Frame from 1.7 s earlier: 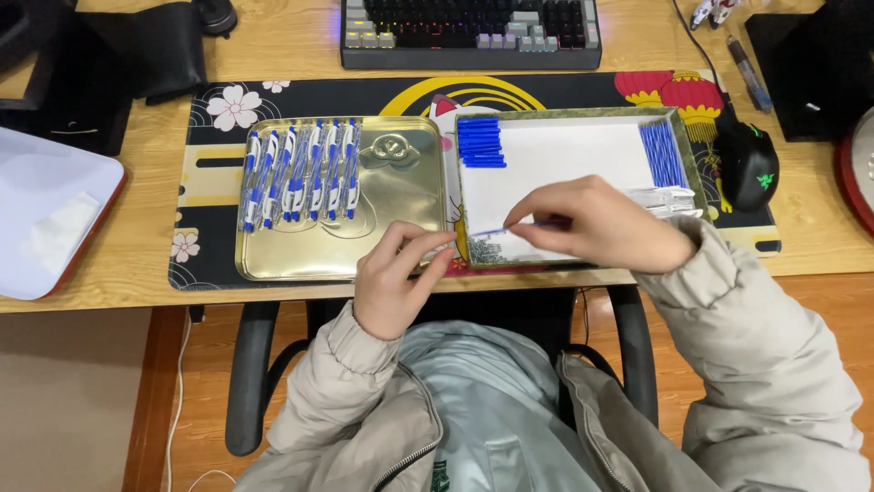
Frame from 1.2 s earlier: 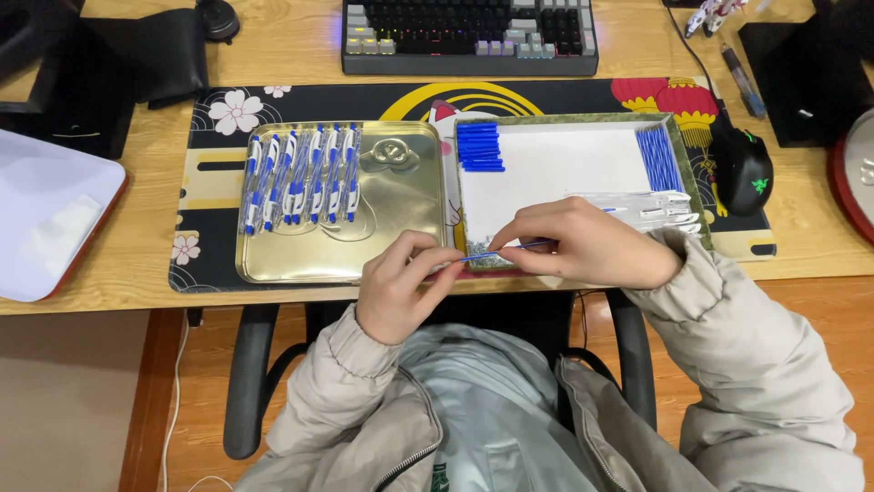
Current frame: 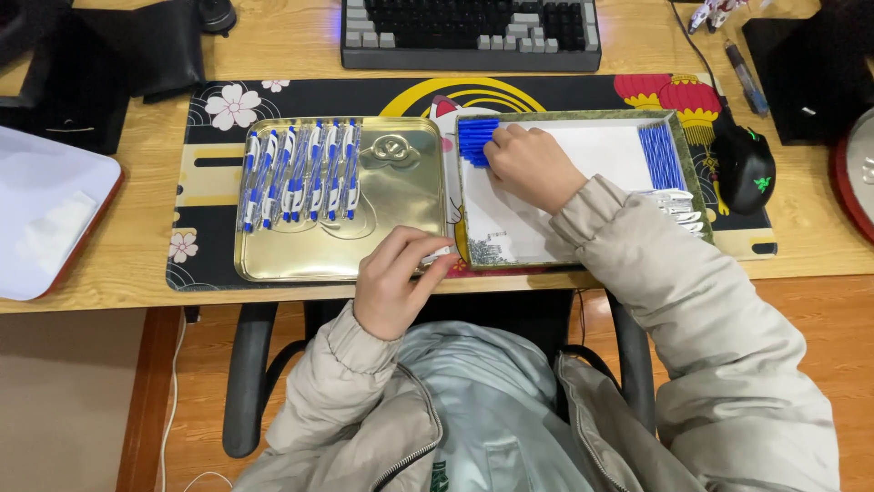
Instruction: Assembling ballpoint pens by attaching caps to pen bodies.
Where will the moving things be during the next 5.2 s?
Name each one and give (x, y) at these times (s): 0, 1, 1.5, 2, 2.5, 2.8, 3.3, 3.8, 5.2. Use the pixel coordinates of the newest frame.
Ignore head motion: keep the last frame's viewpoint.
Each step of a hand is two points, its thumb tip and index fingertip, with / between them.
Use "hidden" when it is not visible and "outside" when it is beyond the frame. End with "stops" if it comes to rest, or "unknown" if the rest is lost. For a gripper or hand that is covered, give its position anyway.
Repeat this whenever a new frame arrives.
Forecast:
clear pen barrel with white clip: (429, 260) (433, 270) (434, 275) (431, 274) (450, 282) (472, 299) (429, 267) (325, 251) (442, 194)
blue plastic pen cap: (479, 163) (487, 256) (495, 271) (475, 261) (469, 279) (455, 270) (438, 259) hidden (449, 181)
left hand: (451, 253)/(450, 241) (455, 261)/(460, 247) (459, 272)/(467, 259) (456, 269)/(460, 256) (470, 282)/(474, 266) (487, 303)/(491, 286) (435, 269)/(435, 246) (350, 233)/(341, 218) (430, 221)/(447, 198)
right hand: (499, 167)/(501, 158) (471, 256)/(462, 254) (476, 276)/(473, 271) (484, 262)/(466, 251) (473, 279)/(461, 258) (480, 307)/(467, 261) (510, 265)/(488, 236) (511, 272)/(489, 253) (505, 295)/(474, 289)

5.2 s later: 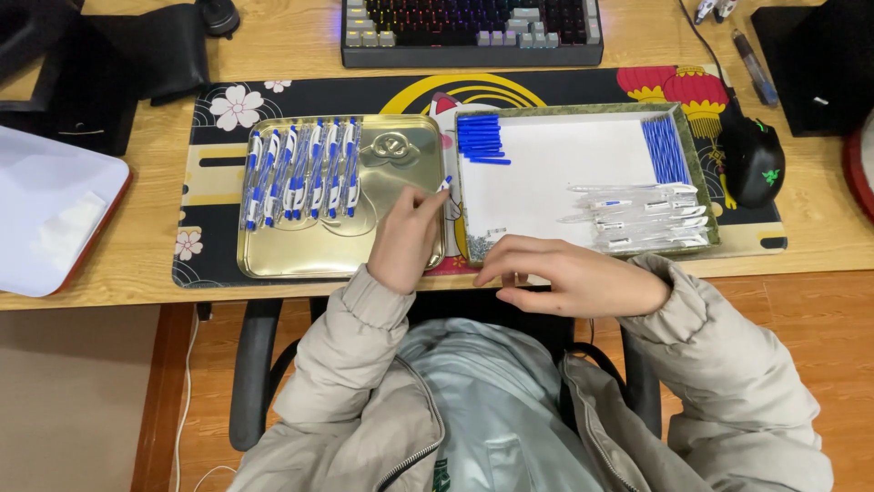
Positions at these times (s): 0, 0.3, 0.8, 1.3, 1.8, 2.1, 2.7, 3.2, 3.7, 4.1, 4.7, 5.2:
clear pen barrel with white clip: (440, 191) (411, 184) (405, 186) (384, 158) (375, 146) (366, 138) (364, 133) (358, 166) stops
blue plastic pen cap: (448, 179) (419, 172) (417, 168) (393, 143) hidden hidden hidden hidden hidden hidden hidden hidden
clear pen barrel with white clip: (624, 187) (624, 187) (624, 187) (624, 187) (624, 187) (605, 189) (606, 186) (497, 222) (357, 162) (331, 191) (460, 280) (464, 285)
left hand: (430, 219)/(447, 196) (409, 205)/(417, 190) (401, 206)/(401, 197) (383, 183)/(378, 174) (358, 182)/(366, 168) (354, 170)/(366, 162) (361, 162)/(364, 167) (487, 244)/(496, 202) (336, 198)/(336, 188) (316, 206)/(312, 202) (487, 276)/(484, 268) (486, 280)/(491, 271)
right hand: (500, 292)/(469, 286) (499, 303)/(469, 296) (545, 250)/(517, 236) (617, 188)/(610, 164) (609, 197)/(606, 189) (611, 195)/(606, 186) (610, 185)/(606, 178) (548, 207)/(538, 194) (542, 205)/(534, 202) (505, 229)/(508, 224) (499, 270)/(503, 263) (503, 272)/(508, 274)

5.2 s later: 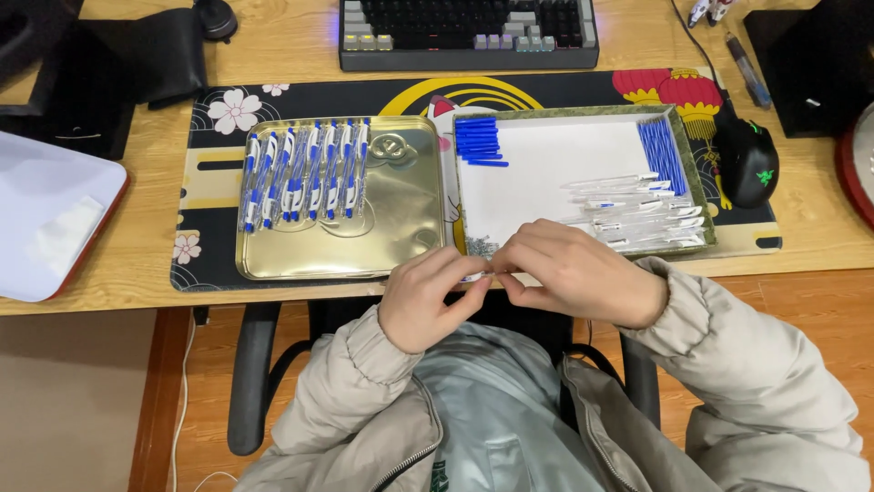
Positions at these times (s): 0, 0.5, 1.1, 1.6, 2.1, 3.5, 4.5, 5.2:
clear pen barrel with white clip: (470, 277) (476, 275) (461, 259) (452, 254) (446, 254) (451, 263) (450, 271) (459, 269)
thin blue ink refill: hidden hidden hidden hidden (671, 183) (508, 251) (487, 260) hidden
left hand: (486, 280)/(491, 270) (489, 278)/(493, 263) (474, 265)/(480, 248) (464, 256)/(469, 244) (464, 257)/(457, 245) (469, 261)/(475, 257) (482, 269)/(483, 257) (479, 274)/(479, 259)
right hand: (503, 271)/(508, 274) (502, 272)/(497, 270) (626, 172)/(631, 160) (628, 161)/(630, 155) (645, 162)/(673, 162) (536, 245)/(523, 245) (487, 191)/(481, 191) (499, 175)/(501, 171)

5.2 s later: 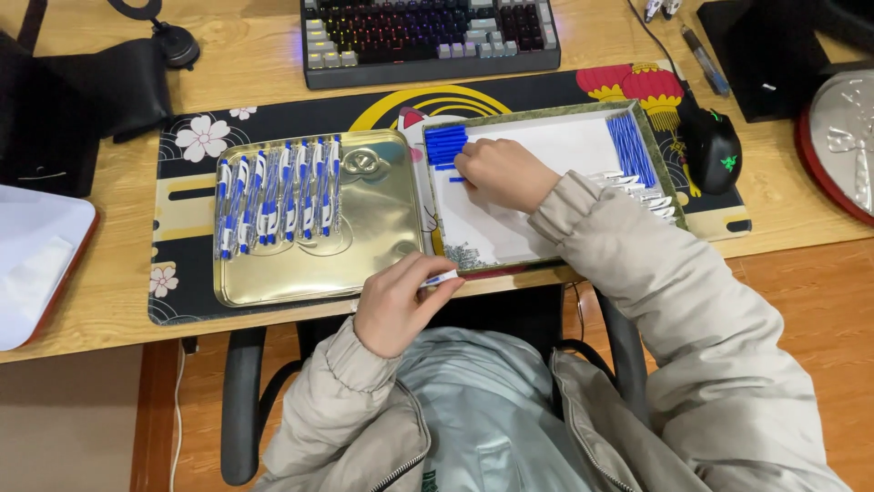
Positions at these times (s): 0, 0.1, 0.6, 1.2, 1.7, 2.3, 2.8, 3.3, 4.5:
clear pen barrel with white clip: (437, 279) (434, 276) (426, 277) (436, 282) (434, 283) (438, 285) (441, 292) (442, 292) (373, 291)
blue plastic pen cap: (460, 179) (463, 183) (464, 254) (481, 268) (475, 271) (476, 273) (477, 283) (464, 282) hidden
left hand: (457, 282)/(456, 267) (454, 279)/(454, 266) (449, 273)/(448, 262) (461, 277)/(462, 266) (458, 278)/(457, 266) (461, 284)/(463, 269) (464, 289)/(467, 276) (466, 289)/(464, 262) (318, 241)/(340, 278)
right hand: (473, 181)/(474, 177) (476, 186)/(478, 179) (473, 251)/(458, 249) (490, 275)/(471, 260) (493, 272)/(488, 266) (492, 273)/(489, 265) (491, 290)/(491, 277) (504, 294)/(483, 269) (693, 145)/(720, 116)

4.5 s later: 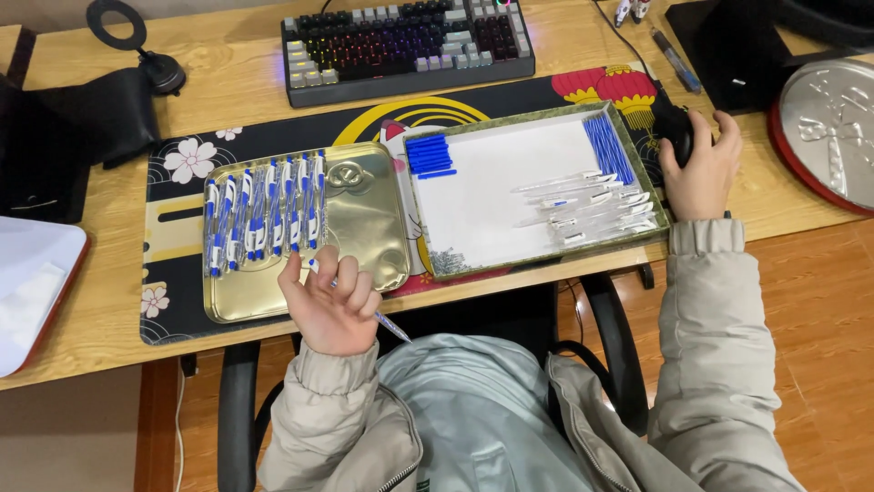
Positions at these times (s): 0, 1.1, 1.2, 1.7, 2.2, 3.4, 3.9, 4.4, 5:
clear pen barrel with white clip: (358, 301) (358, 299) (358, 298) (359, 300) (360, 300) (365, 302) (300, 288) (253, 262) (360, 230)
blue plastic pen cap: hidden (313, 261) (316, 259) (316, 261) (318, 260) hidden hidden (197, 265) hidden
left hand: (301, 254)/(324, 289) (311, 255)/(329, 291) (315, 253)/(330, 290) (308, 250)/(332, 291) (315, 250)/(331, 291) (327, 252)/(333, 284) (223, 257)/(260, 282) (217, 265)/(231, 243) (354, 243)/(353, 238)

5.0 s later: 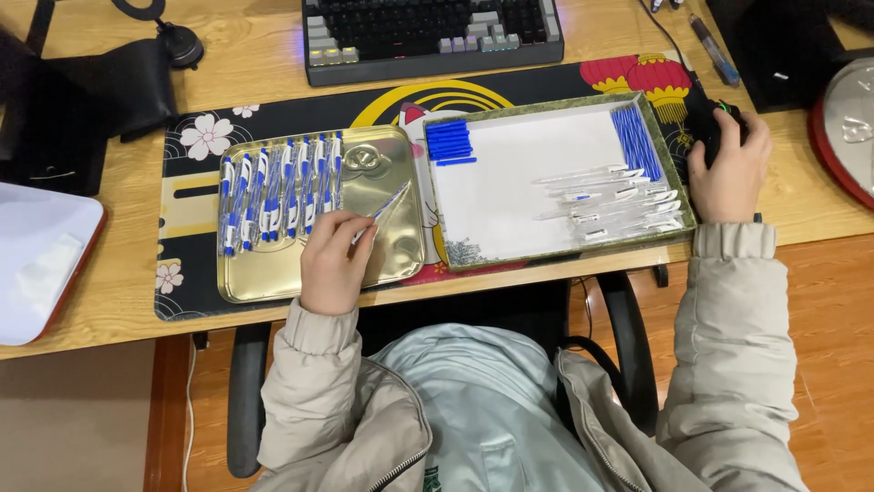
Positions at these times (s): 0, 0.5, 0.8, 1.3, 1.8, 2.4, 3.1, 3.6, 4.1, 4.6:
clear pen barrel with white clip: (378, 215) (392, 213) (393, 209) (387, 192) (340, 165) (345, 153) (332, 174) stops
clear pen barrel with white clip: (582, 174) (582, 174) (582, 174) (582, 174) (582, 174) (570, 178) (544, 164) (373, 211) (364, 217) (430, 247)
left hand: (371, 228)/(370, 222) (386, 246)/(391, 229) (399, 249)/(397, 231) (392, 245)/(396, 220) (374, 221)/(356, 205) (377, 216)/(354, 193) (393, 225)/(384, 196) (360, 231)/(356, 221) (363, 230)/(363, 203) (427, 252)/(442, 227)
right hand: (703, 143)/(718, 112) (701, 145)/(720, 112) (700, 145)/(720, 112) (700, 144)/(719, 111) (701, 144)/(719, 111) (579, 169)/(578, 164) (551, 172)/(547, 164) (464, 215)/(461, 209) (472, 226)/(463, 225) (483, 222)/(483, 209)

